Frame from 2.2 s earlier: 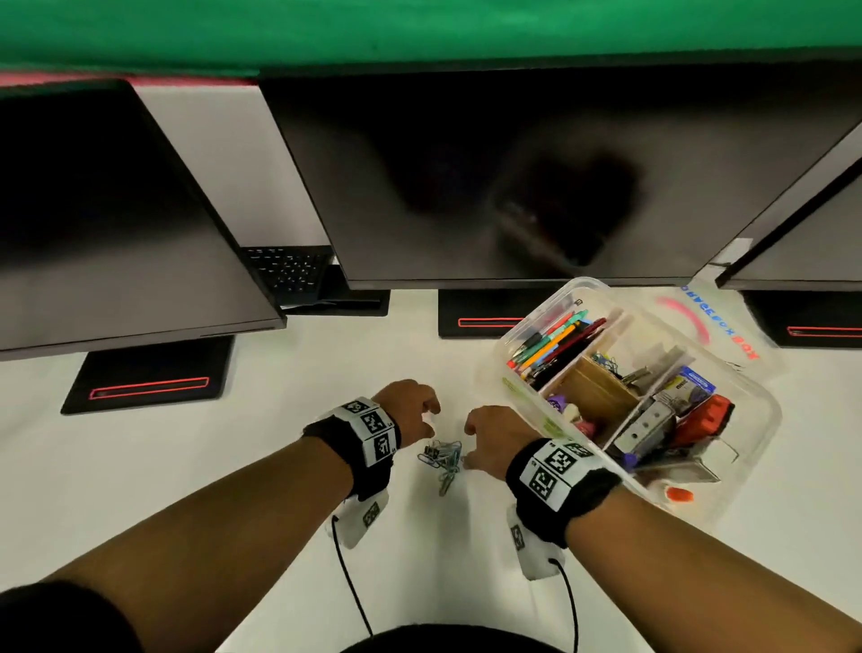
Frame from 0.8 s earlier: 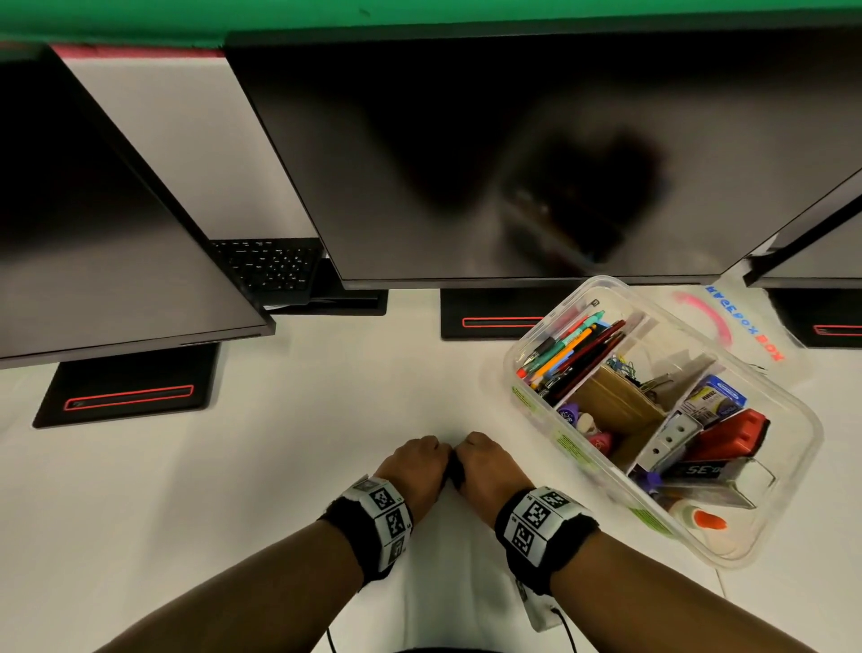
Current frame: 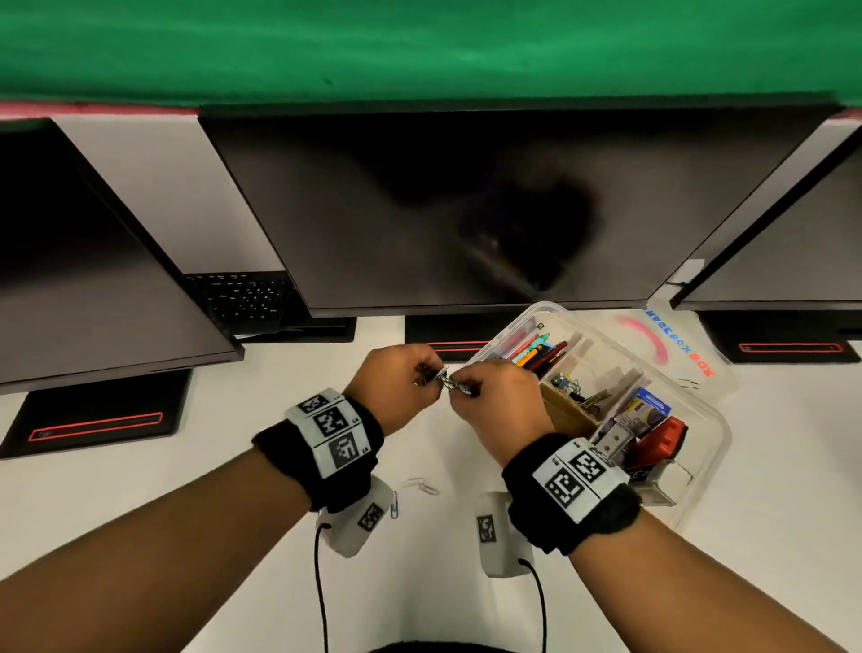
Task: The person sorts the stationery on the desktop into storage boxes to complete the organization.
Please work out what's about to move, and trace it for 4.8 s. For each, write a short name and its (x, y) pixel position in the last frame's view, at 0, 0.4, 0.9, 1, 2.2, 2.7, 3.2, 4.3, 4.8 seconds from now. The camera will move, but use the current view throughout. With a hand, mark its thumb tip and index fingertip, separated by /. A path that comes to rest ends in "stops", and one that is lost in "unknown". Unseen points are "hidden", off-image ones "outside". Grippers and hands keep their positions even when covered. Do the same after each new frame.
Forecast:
bunch of colored paper clips: (446, 381) (582, 353) (570, 390) stops
clear divided storage box with stationery: (609, 411) (609, 411) (609, 411) (609, 411) (609, 411) (609, 411) (609, 411) (578, 428) (499, 443)
blue paper clip: (395, 505) (395, 505) (395, 505) (395, 505) hidden (390, 512) (404, 430) hidden hidden
pale paper clip: (427, 489) (427, 489) (427, 489) (426, 488) (409, 483) (413, 488) (412, 430) hidden hidden
left hand: (439, 379)/(443, 374) (579, 351)/(578, 345) (546, 363)/(564, 346) (527, 355)/(542, 345) (390, 496)/(391, 494) (382, 499)/(380, 497) (391, 441)/(403, 434) (496, 436)/(485, 416) (426, 531)/(387, 510)
right hand: (456, 383)/(447, 379) (594, 359)/(586, 348) (601, 373)/(581, 356) (584, 368)/(565, 358) (422, 478)/(423, 476) (425, 481)/(422, 477) (412, 437)/(405, 431) (606, 395)/(594, 387) (627, 363)/(620, 363)

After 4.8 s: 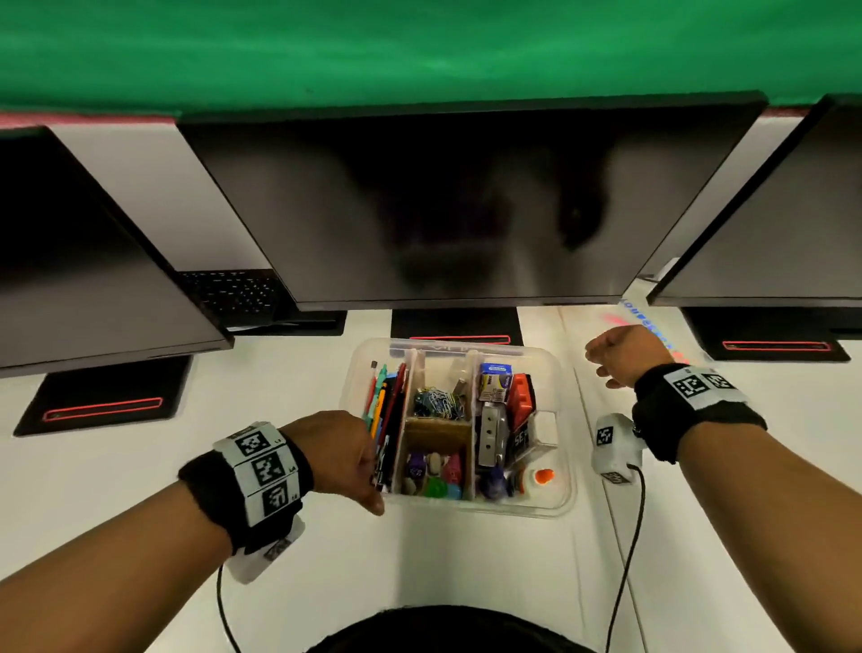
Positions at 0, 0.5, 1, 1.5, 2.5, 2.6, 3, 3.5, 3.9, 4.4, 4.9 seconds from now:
clear divided storage box with stationery: (458, 427) (448, 431) (441, 428) (354, 437) stops
clear lid with pink handle: (620, 343) (631, 349) (598, 365) (504, 338) (332, 402) (346, 415) (358, 423) (355, 425) (359, 425) (355, 429) (354, 430)
left hand: (385, 507)/(353, 488) (365, 392)/(371, 352) (368, 410)/(372, 351) (294, 420)/(298, 363) (233, 351)/(228, 364) (250, 367)/(236, 380) (260, 384)/(248, 380) (254, 385)/(242, 378) (256, 387)/(245, 380) (256, 398)/(240, 385) (248, 410)/(244, 386)
right hand: (593, 355)/(589, 356) (595, 405)/(602, 386) (571, 417)/(576, 391) (553, 374)/(540, 359) (409, 353)/(437, 316) (430, 398)/(442, 341) (455, 403)/(464, 362) (454, 398)/(463, 358) (458, 399)/(472, 365) (454, 405)/(474, 378) (458, 423)/(468, 416)

